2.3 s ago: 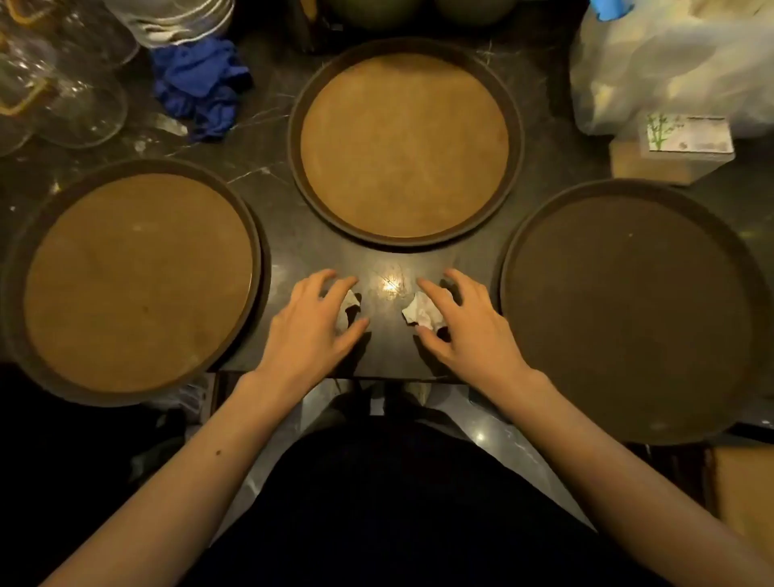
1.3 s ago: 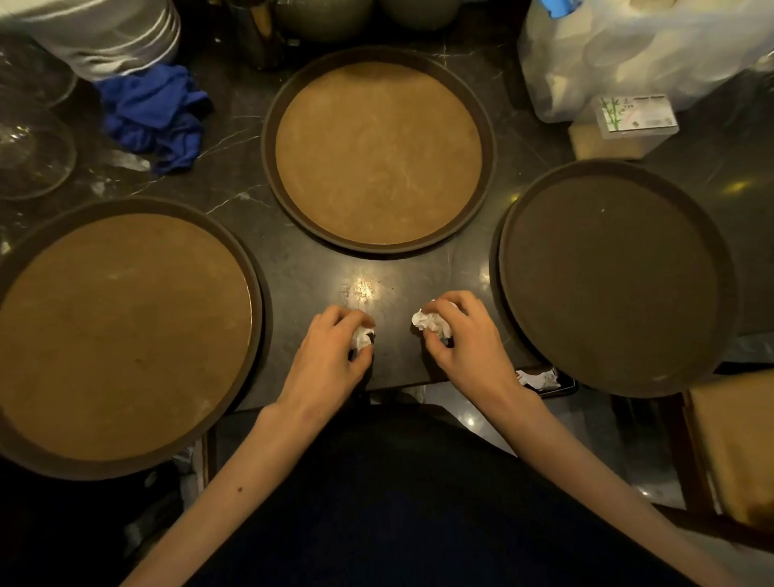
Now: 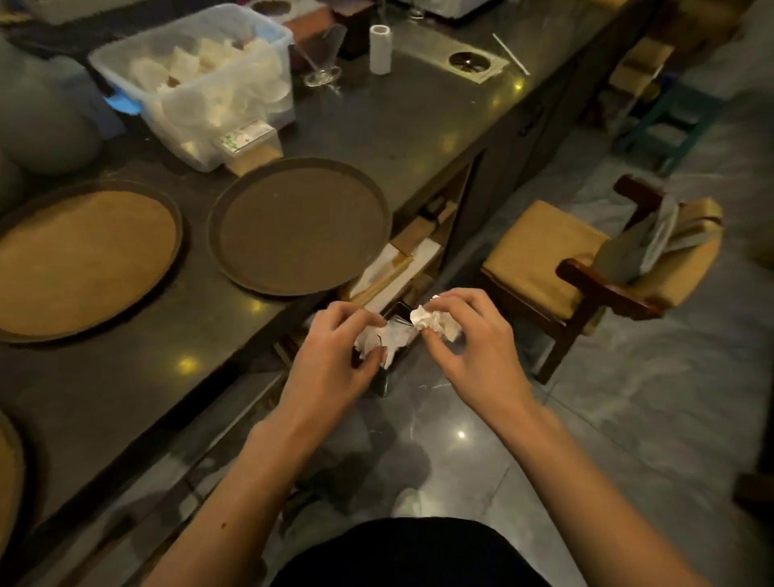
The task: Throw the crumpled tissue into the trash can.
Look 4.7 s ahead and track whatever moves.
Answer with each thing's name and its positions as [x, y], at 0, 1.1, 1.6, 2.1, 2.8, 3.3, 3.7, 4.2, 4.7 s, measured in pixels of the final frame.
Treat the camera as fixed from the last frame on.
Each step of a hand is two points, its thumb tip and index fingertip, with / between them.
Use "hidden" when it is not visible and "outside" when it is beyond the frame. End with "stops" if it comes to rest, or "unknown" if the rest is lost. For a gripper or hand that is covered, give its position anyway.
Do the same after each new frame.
crumpled white tissue: [369, 341] [434, 272] [460, 263] [436, 282] [387, 339] [382, 339] [389, 336] hidden hidden
crumpled white tissue: [437, 322] [506, 277] [508, 262] [470, 276] [414, 326] [408, 324] [410, 325] [410, 325] hidden
left hand: [388, 350]/[394, 322] [448, 281]/[448, 259] [473, 272]/[465, 248] [445, 287]/[436, 277] [393, 342]/[383, 335] [388, 340]/[376, 334] [394, 338]/[381, 332] [417, 321]/[408, 320] [456, 302]/[441, 297]
right hand: [430, 330]/[429, 307] [494, 285]/[497, 268] [501, 271]/[500, 259] [466, 284]/[463, 276] [410, 331]/[409, 323] [403, 329]/[404, 321] [416, 331]/[414, 321] [437, 316]/[432, 307] [468, 290]/[456, 277]

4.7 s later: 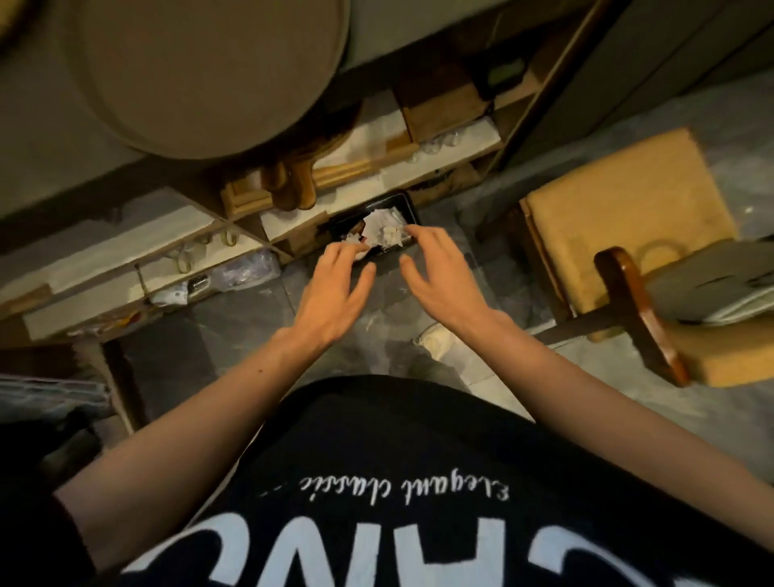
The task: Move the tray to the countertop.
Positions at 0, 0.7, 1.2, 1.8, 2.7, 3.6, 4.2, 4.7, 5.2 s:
dark brown round tray: [203, 42] [203, 42] [203, 42] [229, 50] [189, 65] outside outside outside outside
left hand: [373, 266]/[368, 247] [146, 188]/[136, 149] [124, 81]/[95, 51] [125, 69]/[60, 61] [34, 74]/outside outside outside outside outside
right hand: [403, 257]/[407, 229] [234, 167]/[244, 104] [275, 38]/outside outside outside outside outside outside outside

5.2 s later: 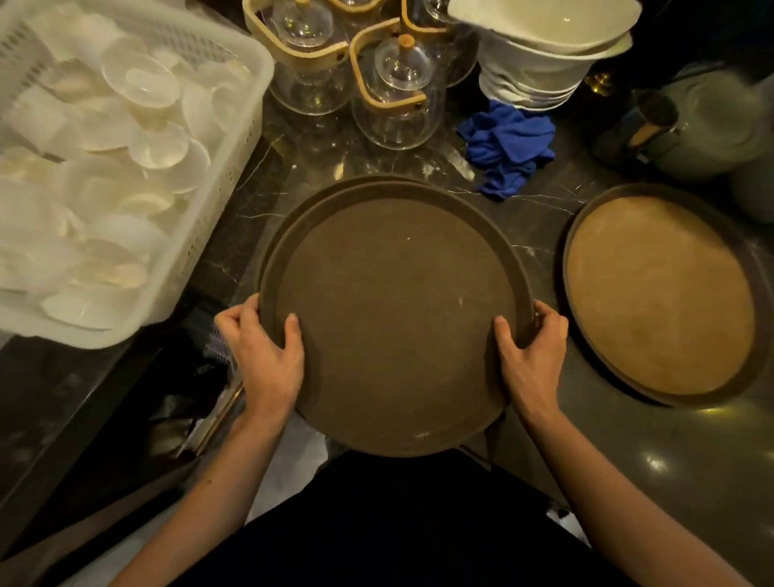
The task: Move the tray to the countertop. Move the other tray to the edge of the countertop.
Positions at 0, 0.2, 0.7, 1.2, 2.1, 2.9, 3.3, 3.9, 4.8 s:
dark brown round tray: [397, 317] [391, 309] [384, 303] [386, 302] [381, 291] stops
round tray with tan liner: [665, 294] [665, 294] [665, 294] [665, 294] [665, 294] [665, 294] [665, 294] [663, 297] [742, 343]
left hand: [290, 313]/[254, 296] [282, 304]/[251, 286] [265, 306]/[248, 279] [273, 308]/[245, 269] [456, 309]/[443, 272] [674, 282]/[651, 236] [629, 255]/[592, 214] [610, 252]/[573, 217] [679, 264]/[642, 221]
right hand: [502, 316]/[529, 305] [495, 306]/[524, 294] [487, 297]/[517, 286] [486, 301]/[521, 286] [577, 332]/[605, 300] outside [759, 322]/outside [742, 332]/outside outside

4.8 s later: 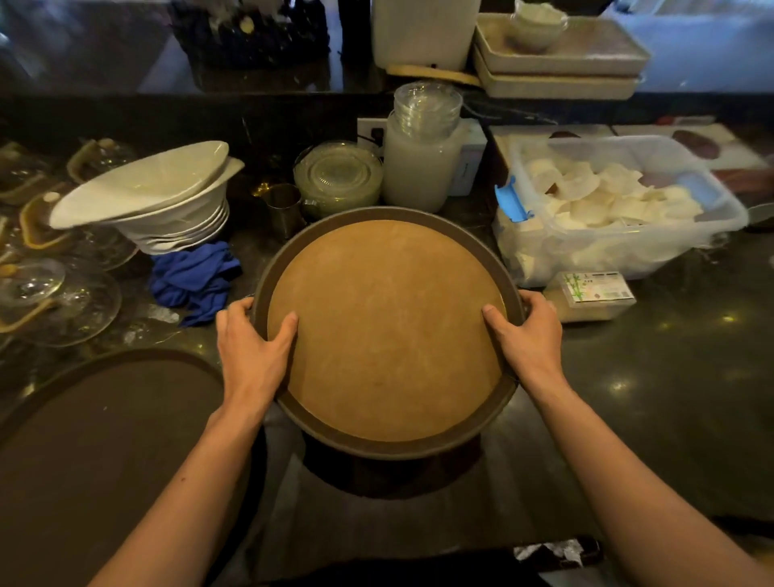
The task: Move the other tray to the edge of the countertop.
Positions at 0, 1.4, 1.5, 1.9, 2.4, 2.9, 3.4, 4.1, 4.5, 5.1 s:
round tray with tan liner: [389, 332] [120, 570] [124, 563] [153, 507] [138, 470] [135, 472] [131, 470] outside outside hidden
left hand: [294, 311]/[256, 296] outside outside outside outside outside outside outside unknown
right hand: [485, 304]/[511, 293] [261, 444]/[293, 403] [252, 436]/[282, 397] [229, 390]/[241, 357] [191, 371]/[191, 343] [183, 367]/[183, 346] [173, 366]/[186, 344] [95, 511]/[119, 488] outside outside

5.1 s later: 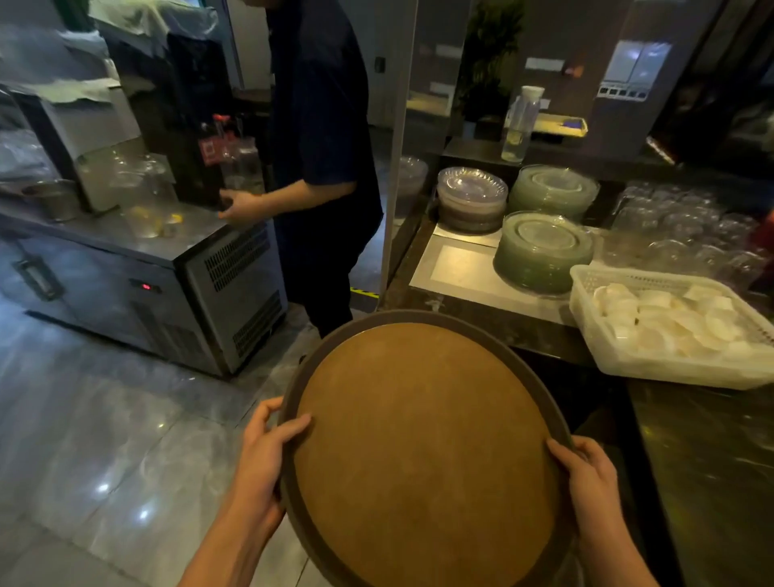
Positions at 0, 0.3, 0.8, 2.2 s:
round tray with tan liner: [426, 460] [430, 443] [476, 392] [453, 311]
left hand: [313, 417]/[303, 400] [322, 405]/[315, 384] [390, 339]/[387, 334] [395, 289]/[394, 293]
right hand: [548, 434]/[552, 438] [561, 444]/[560, 442] [578, 383]/[579, 381] [516, 311]/[523, 316]

